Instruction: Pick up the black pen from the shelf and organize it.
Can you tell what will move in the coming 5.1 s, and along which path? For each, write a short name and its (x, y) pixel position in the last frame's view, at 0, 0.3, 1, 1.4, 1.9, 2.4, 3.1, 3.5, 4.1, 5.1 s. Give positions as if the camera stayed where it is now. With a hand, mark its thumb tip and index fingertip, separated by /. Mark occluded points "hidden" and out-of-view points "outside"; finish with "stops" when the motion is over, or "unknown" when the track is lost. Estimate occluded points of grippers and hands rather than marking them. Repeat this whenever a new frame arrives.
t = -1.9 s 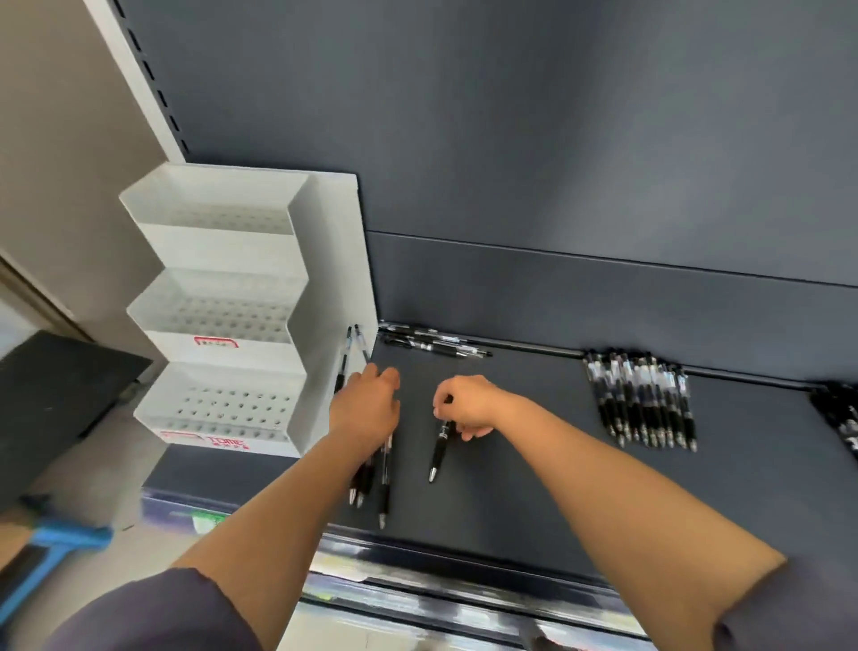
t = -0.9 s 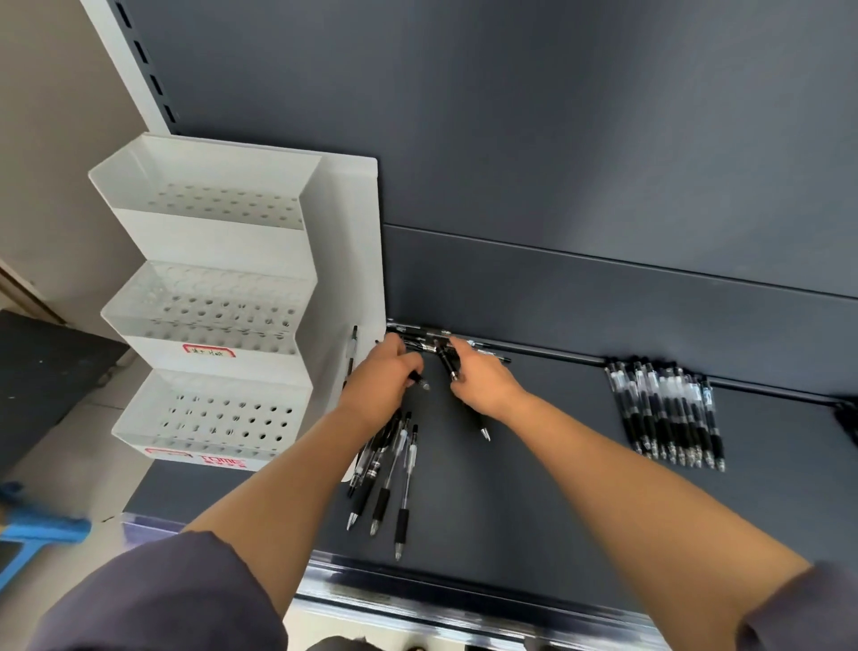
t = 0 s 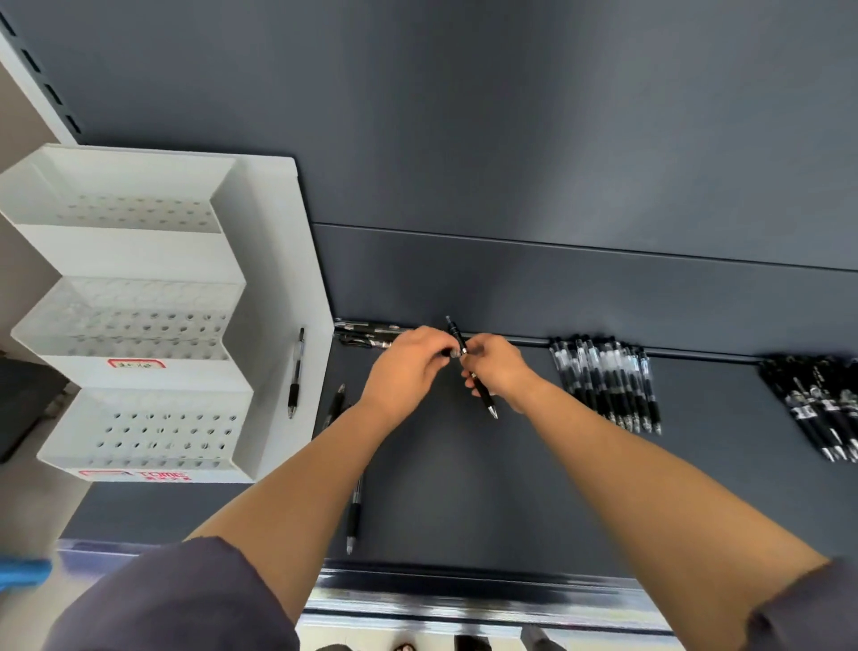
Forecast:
black pen with silver band: (472, 368) (462, 374) (419, 344) (453, 348) (474, 334) (530, 327) (696, 364) (705, 363) (818, 358) hidden
clear pen with black grip: (449, 353) (427, 390) (342, 365) (361, 340) (427, 357) (494, 337) (644, 390) (642, 391) (625, 388) (625, 388)
left hand: (440, 355)/(454, 347) (418, 404)/(441, 408) (342, 371)/(347, 363) (351, 362)/(355, 339) (399, 354)/(417, 330) (486, 349)/(483, 345) (654, 393)/(638, 367) (631, 383)/(641, 357) (724, 378)/(721, 364) outside/(801, 383)
right hand: (463, 357)/(459, 352) (451, 364)/(448, 360) (398, 350)/(383, 334) (443, 351)/(434, 344) (488, 352)/(488, 350) (547, 355)/(544, 345) (710, 386)/(693, 362) (723, 389)/(702, 370) (829, 397)/(832, 363) outside/(857, 366)

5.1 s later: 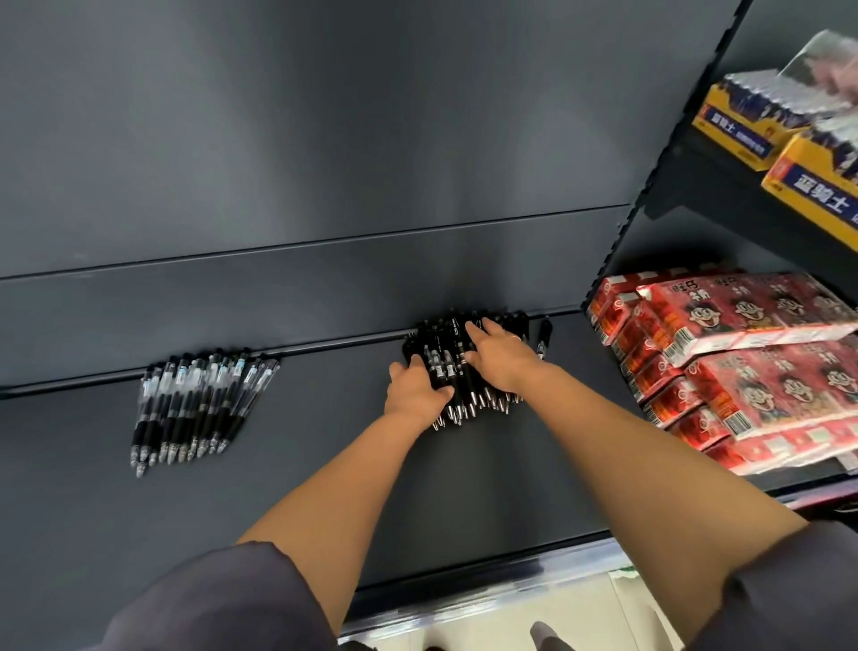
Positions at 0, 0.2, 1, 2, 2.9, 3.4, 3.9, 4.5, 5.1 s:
clear pen with black grip: outside outside outside outside outside outside outside (44, 422) (162, 388)
black pen with silver band: hidden hidden outside outside outside outside outside outside (110, 432)
clear pen with black grip: hidden hidden hidden hidden hidden hidden outside outside (120, 422)
left hand: (448, 383)/(414, 352) (435, 377)/(417, 352) (36, 433)/(43, 418) outside outside outside outside outside (128, 410)/(130, 401)
right hand: (467, 351)/(472, 320) (464, 353)/(470, 326) (94, 395)/(118, 381) outside outside outside outside (87, 409)/(114, 409) (198, 384)/(208, 385)

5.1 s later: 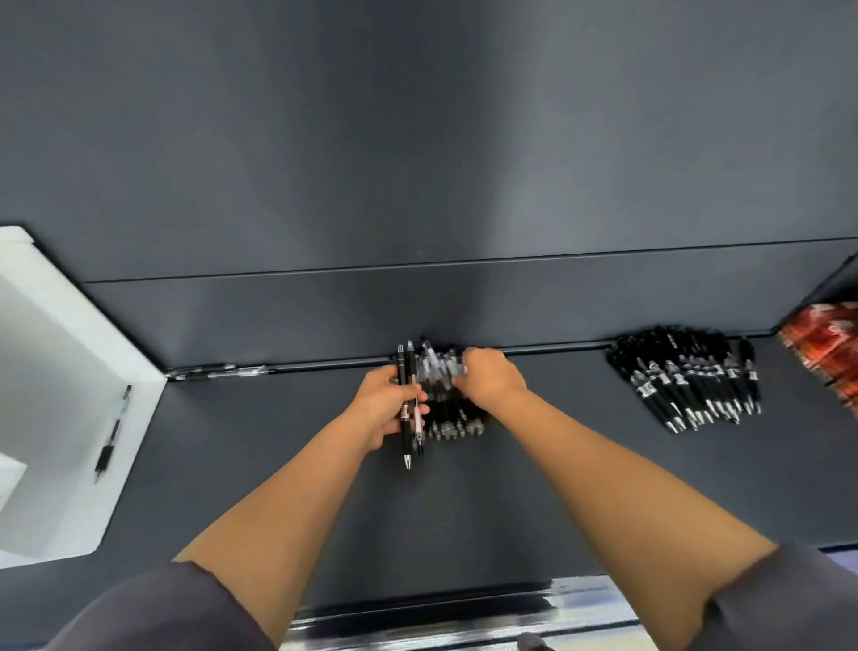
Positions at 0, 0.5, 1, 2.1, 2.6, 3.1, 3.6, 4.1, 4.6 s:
black pen with silver band: (404, 407) (569, 369) (627, 350) (465, 366) (515, 389) (479, 373) (502, 369) (648, 389) (674, 384)
clear pen with black grip: (416, 399) (574, 357) (640, 348) (566, 468) (569, 454) (500, 391) hidden hidden hidden
left hand: (418, 389)/(418, 382) (570, 353)/(571, 350) (626, 330)/(635, 334) (471, 368)/(462, 354) (522, 382)/(517, 370) (485, 368)/(476, 354) (503, 359)/(499, 355) (634, 368)/(637, 363) (655, 374)/(647, 363)
right hand: (460, 373)/(468, 374) (574, 379)/(563, 376) (640, 362)/(629, 353) (542, 382)/(540, 382) (573, 419)/(575, 402) (502, 399)/(521, 380) (521, 374)/(514, 371) (694, 359)/(683, 348) (706, 365)/(689, 354)

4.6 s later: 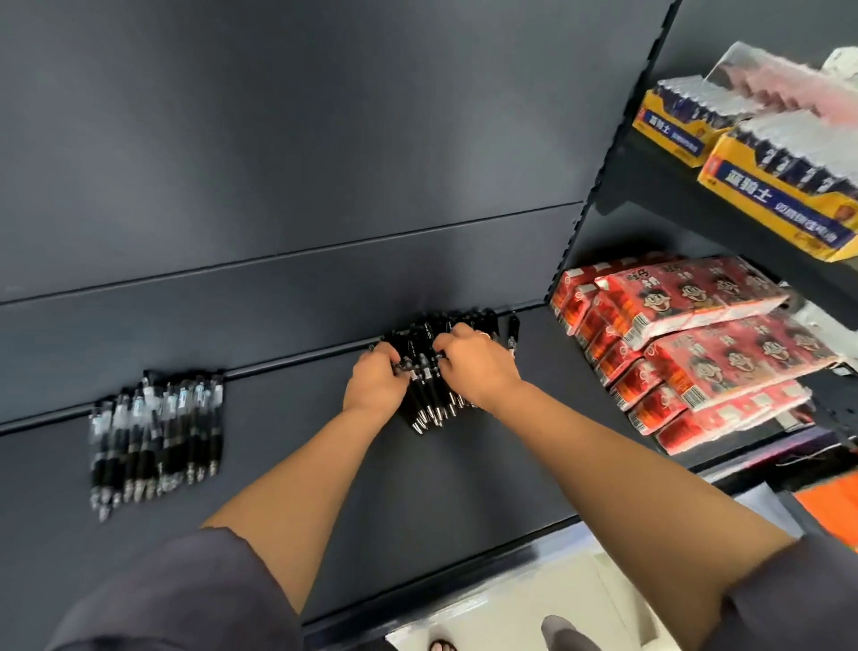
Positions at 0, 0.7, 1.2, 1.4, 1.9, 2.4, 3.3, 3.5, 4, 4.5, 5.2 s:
left hand: (402, 371)/(398, 360) outside outside outside outside outside outside outside outside outside outside
right hand: (445, 355)/(438, 344) (60, 426)/(73, 409) outside outside outside outside outside outside outside outside outside

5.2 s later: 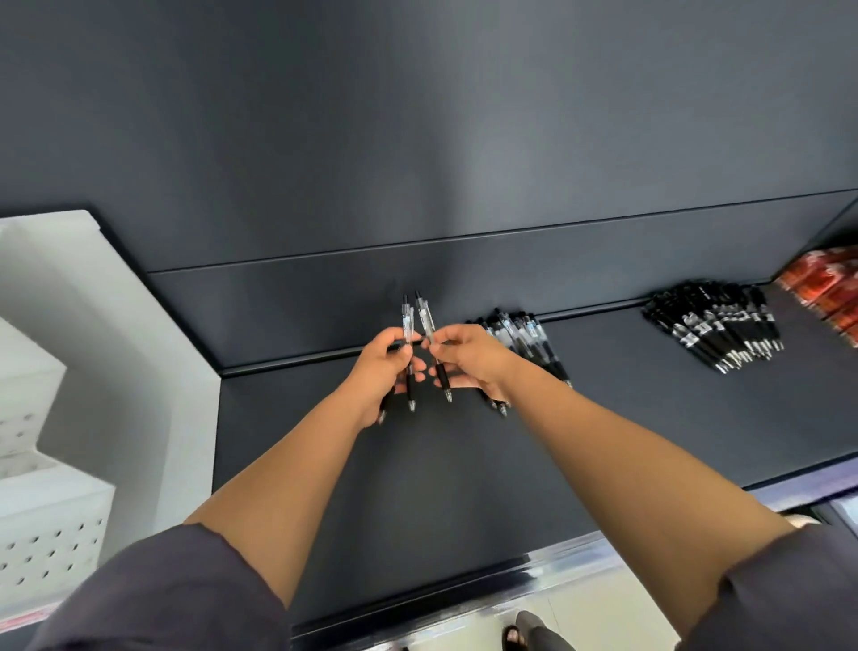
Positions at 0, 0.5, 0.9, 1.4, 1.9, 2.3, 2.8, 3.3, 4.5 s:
clear pen with black grip: (409, 352) (482, 358) hidden hidden hidden hidden hidden hidden hidden
clear pen with black grip: (433, 346) (538, 342) hidden hidden hidden hidden hidden hidden hidden
clear pen with black grip: (389, 392) (479, 347) hidden hidden hidden hidden hidden hidden hidden
left hand: (409, 347)/(422, 340) (484, 345)/(479, 321) (484, 351)/(450, 318) (479, 357)/(461, 341) (485, 336)/(487, 342) (491, 343)/(456, 334) (472, 356)/(431, 336) (447, 360)/(401, 340) (418, 381)/(411, 367)
right hand: (427, 347)/(423, 348) (534, 335)/(534, 320) (518, 340)/(503, 328) (502, 335)/(499, 347) (553, 323)/(563, 339) (556, 344)/(553, 340) (496, 346)/(500, 341) (467, 366)/(468, 357) (423, 373)/(438, 372)

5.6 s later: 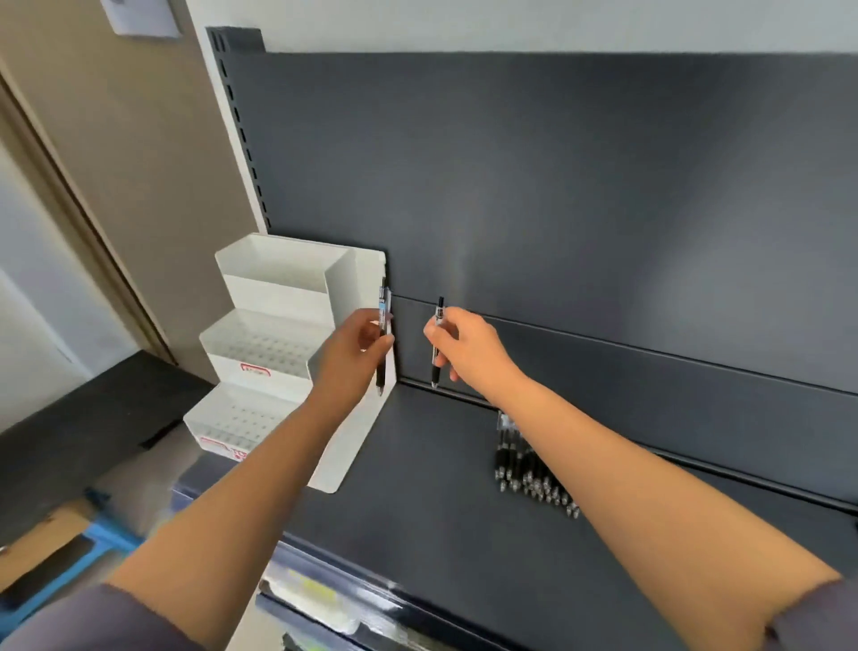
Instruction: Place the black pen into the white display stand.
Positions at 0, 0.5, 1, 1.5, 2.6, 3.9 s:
clear pen with black grip: (382, 336) (205, 263) (213, 261) (225, 288) (224, 294) hidden
clear pen with black grip: (437, 344) (246, 276) (226, 262) (233, 287) (234, 297) hidden
left hand: (388, 338)/(387, 321) (214, 261)/(204, 245) (212, 259)/(211, 234) (221, 288)/(224, 248) (220, 276)/(217, 282) (510, 411)/(511, 400)
right hand: (430, 325)/(434, 340) (243, 239)/(248, 252) (224, 236)/(228, 248) (226, 259)/(235, 260) (234, 264)/(236, 270) (549, 425)/(546, 424)

